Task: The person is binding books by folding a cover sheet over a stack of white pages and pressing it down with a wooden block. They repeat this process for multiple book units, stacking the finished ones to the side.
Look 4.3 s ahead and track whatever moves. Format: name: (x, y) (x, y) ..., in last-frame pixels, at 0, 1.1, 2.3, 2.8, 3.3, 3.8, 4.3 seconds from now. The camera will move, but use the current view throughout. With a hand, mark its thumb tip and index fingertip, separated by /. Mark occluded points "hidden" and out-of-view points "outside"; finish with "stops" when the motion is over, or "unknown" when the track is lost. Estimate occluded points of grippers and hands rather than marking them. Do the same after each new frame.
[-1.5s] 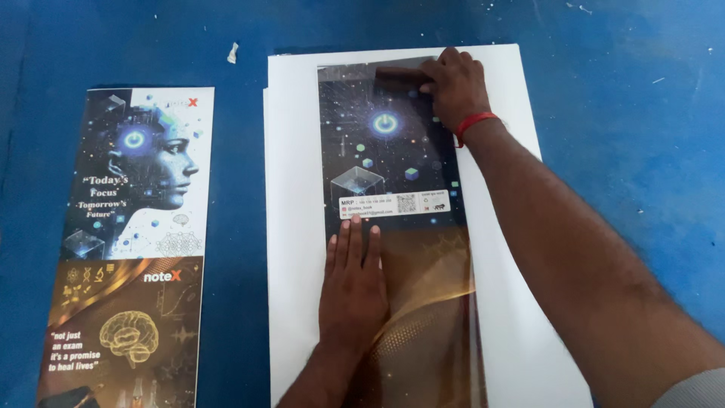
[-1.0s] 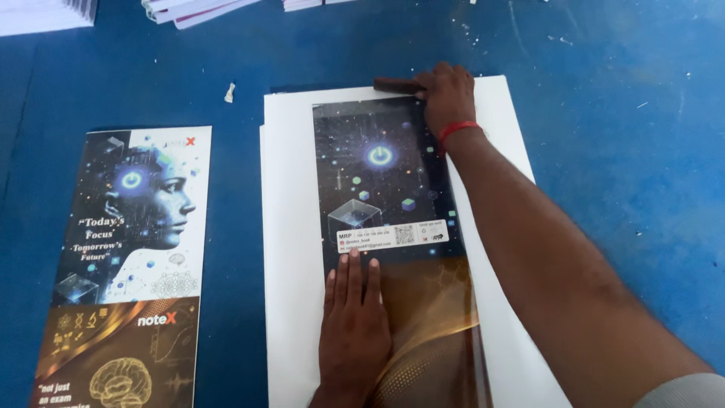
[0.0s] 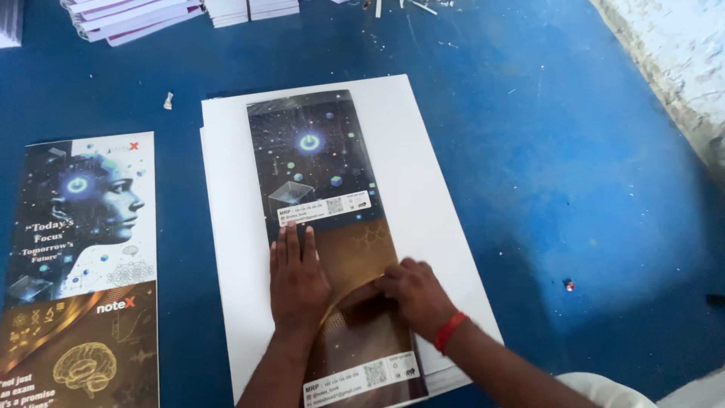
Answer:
dark wooden block: (387, 286) (475, 262) (487, 268) stops
printed cover sheet with white inside: (331, 232) (330, 246) (148, 240) (83, 289) (77, 303) stops
printed cover sheet with white inside: hidden hidden (345, 243) (345, 243) (345, 243) (361, 241) (366, 248)
left hand: (315, 254)/(307, 228) (355, 273)/(332, 241) (84, 297)/(75, 294) (4, 371)/outside (234, 293)/(210, 280) (247, 296)/(216, 277) (261, 283)/(260, 296)
right hand: (390, 292)/(377, 288) (474, 263)/(478, 255) (442, 293)/(472, 259) (440, 291)/(470, 254) (441, 294)/(483, 245) (480, 263)/(496, 226) (460, 263)/(471, 227)

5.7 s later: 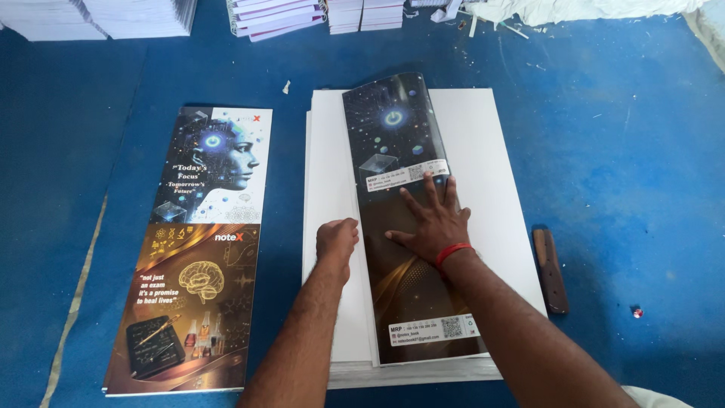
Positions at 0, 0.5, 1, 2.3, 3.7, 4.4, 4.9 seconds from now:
dark wooden block: (549, 270) (549, 270) (549, 270) (549, 270) (556, 245) (449, 237) (436, 177)
left hand: (354, 223)/(353, 225) (348, 222)/(351, 224) (347, 225)/(352, 223) (358, 223)/(350, 213) (374, 233)/(374, 203) (380, 219)/(379, 195) (382, 226)/(381, 197)
right hand: (387, 238)/(404, 191) (383, 240)/(401, 192) (383, 239)/(401, 193) (383, 237)/(402, 191) (549, 246)/(565, 245) (441, 219)/(446, 216) (428, 191)/(420, 178)

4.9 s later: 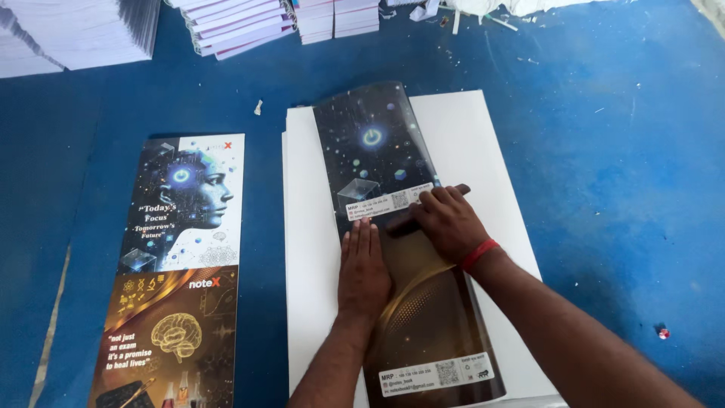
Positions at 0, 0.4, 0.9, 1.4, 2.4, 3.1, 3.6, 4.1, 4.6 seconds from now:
dark wooden block: (428, 210) (434, 207) (443, 240) (454, 291) (492, 391) outside (463, 370) (463, 246) (453, 174)
left hand: (374, 258)/(370, 225) (378, 256)/(380, 223) (376, 255)/(383, 223) (379, 254)/(383, 224) (380, 254)/(385, 226) (378, 255)/(384, 226) (386, 256)/(383, 230) (390, 255)/(384, 226) (391, 252)/(385, 224)
right hand: (422, 219)/(413, 205) (421, 220)/(420, 202) (435, 242)/(430, 232) (453, 285)/(442, 274) (490, 382)/(469, 380) (487, 405)/(473, 398) (460, 370)/(457, 350) (455, 244)/(447, 240) (449, 180)/(436, 176)

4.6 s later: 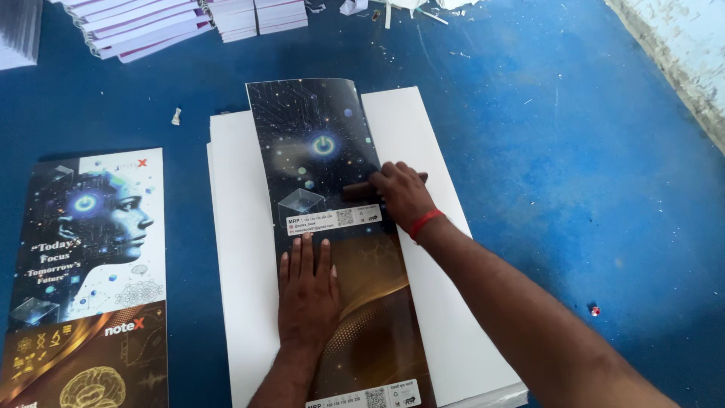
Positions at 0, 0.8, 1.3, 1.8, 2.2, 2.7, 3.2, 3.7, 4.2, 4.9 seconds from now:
dark wooden block: (385, 186) (370, 125) (369, 102) (370, 89) (397, 98) (467, 204) (494, 268) (495, 270) (499, 277) (506, 288)
printed cover sheet with white inside: (338, 241) (340, 241) (340, 238) (341, 238) (339, 236) (337, 242) (340, 246) (340, 246) (340, 246) (340, 269)
left hand: (333, 270)/(324, 240) (335, 267)/(326, 237) (335, 264)/(324, 234) (336, 265)/(325, 235) (332, 266)/(323, 235) (332, 266)/(324, 237) (347, 272)/(325, 240) (348, 275)/(325, 242) (350, 274)/(325, 242) (382, 243)/(349, 245)
right hand: (387, 186)/(373, 182) (369, 127)/(362, 125) (366, 101)/(359, 99) (369, 89)/(361, 86) (405, 101)/(400, 100) (466, 203)/(469, 205) (488, 264)/(490, 265) (490, 268)/(494, 267) (476, 266)/(485, 254) (387, 286)/(390, 247)

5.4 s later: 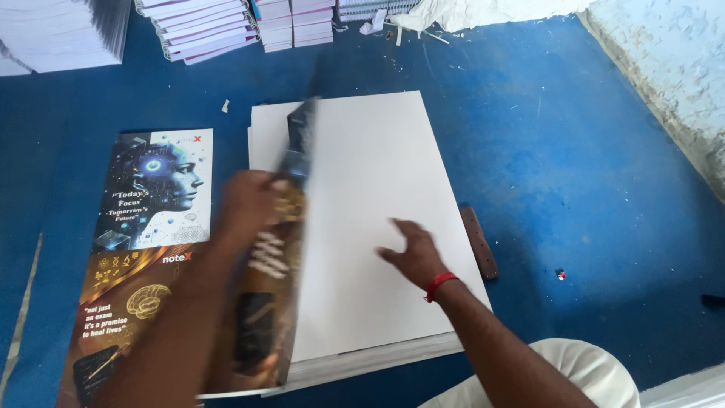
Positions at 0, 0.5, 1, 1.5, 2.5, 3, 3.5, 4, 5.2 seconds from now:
printed cover sheet with white inside: (278, 232) (159, 258) stops
left hand: (278, 188)/(282, 191) (105, 275)/(87, 293) (107, 278)/(77, 296) (265, 227)/(237, 213) (314, 250)/(269, 220) (313, 252)/(261, 214) (311, 253)/(263, 214) (312, 252)/(263, 213) (279, 225)/(292, 228)
right hand: (379, 252)/(393, 223) (412, 264)/(459, 228) (411, 262)/(459, 226) (411, 260)/(451, 224) (408, 259)/(445, 226) (408, 263)/(443, 232) (446, 218)/(462, 208) (451, 207)/(459, 203) (442, 231)/(463, 212)

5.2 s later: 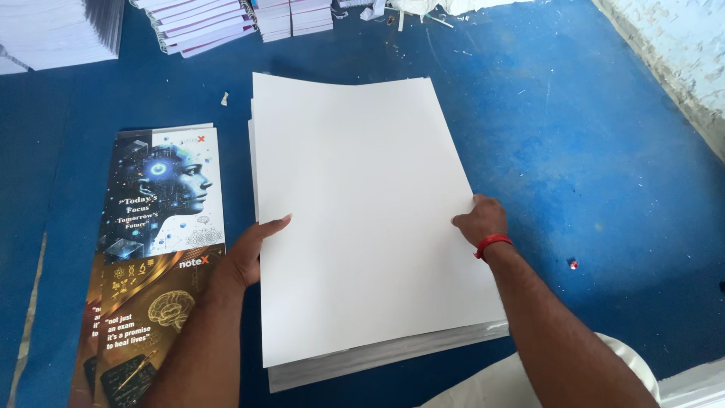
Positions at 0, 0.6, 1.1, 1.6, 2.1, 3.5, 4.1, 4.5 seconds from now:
printed cover sheet with white inside: (367, 210) (363, 212) (382, 213) (383, 213) (372, 207) (383, 212) (374, 194) (364, 198)
left hand: (287, 217)/(300, 220) (260, 205)/(286, 204) (284, 219)/(282, 207) (292, 239)/(280, 240) (284, 227)/(269, 223) (324, 228)/(301, 221) (313, 225)/(306, 223) (306, 236)/(304, 234)
right hand: (455, 220)/(477, 200) (459, 215)/(472, 209) (478, 197)/(497, 191) (473, 195)/(499, 175) (458, 215)/(474, 178) (399, 203)/(401, 158) (344, 259)/(350, 177) (330, 261)/(336, 190)

